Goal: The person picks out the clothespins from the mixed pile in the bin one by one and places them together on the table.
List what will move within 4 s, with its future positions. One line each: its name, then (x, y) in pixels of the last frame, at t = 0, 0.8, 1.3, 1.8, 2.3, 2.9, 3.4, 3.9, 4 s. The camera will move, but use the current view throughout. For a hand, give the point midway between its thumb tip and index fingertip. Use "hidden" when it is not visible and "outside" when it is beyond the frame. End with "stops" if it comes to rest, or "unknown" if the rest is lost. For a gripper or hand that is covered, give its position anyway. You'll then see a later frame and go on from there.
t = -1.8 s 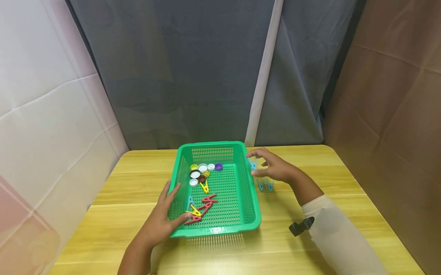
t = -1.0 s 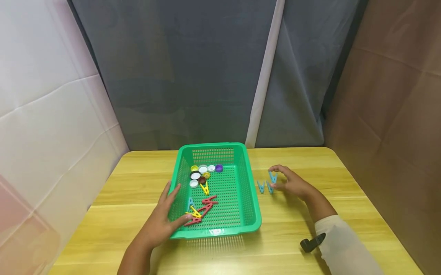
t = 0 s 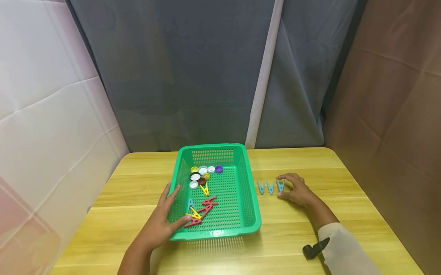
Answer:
right hand: (266, 186) (266, 188) (267, 187) (269, 184) (267, 176) (252, 165) (222, 170) (191, 174) (188, 174)

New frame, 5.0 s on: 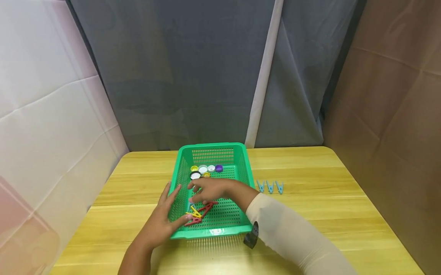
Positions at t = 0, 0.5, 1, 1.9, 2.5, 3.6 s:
blue clothespin: (190, 205) (190, 205) (191, 201) (193, 201) (191, 201) (188, 194)
right hand: (179, 195) (181, 203) (181, 206) (184, 206) (184, 202) (184, 191)

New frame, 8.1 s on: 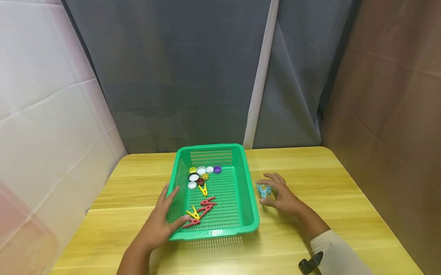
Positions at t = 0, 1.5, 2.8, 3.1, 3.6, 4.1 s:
blue clothespin: (263, 192) (262, 203) stops
right hand: (249, 191) (248, 203) (251, 192) (254, 184) (238, 171) (211, 177)

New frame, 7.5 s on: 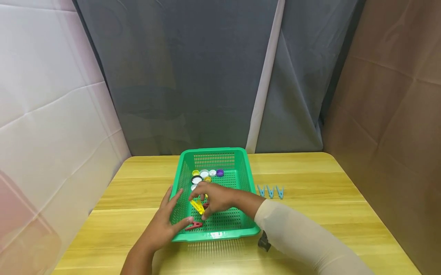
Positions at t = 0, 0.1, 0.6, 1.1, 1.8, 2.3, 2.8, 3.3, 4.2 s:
yellow clothespin: (198, 207) (198, 206) (207, 199) (224, 192) (245, 191) (262, 190) (274, 199) (276, 202) (273, 207)
right hand: (187, 209) (188, 208) (195, 202) (210, 195) (230, 192) (248, 189) (259, 198) (261, 200) (259, 206)

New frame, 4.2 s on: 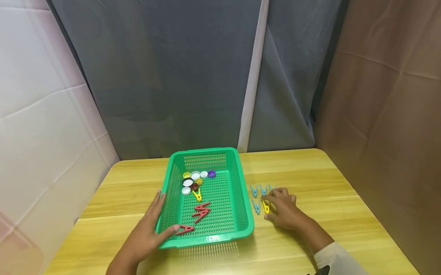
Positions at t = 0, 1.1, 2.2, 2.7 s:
right hand: (252, 206) (254, 206) (255, 183) (228, 176)

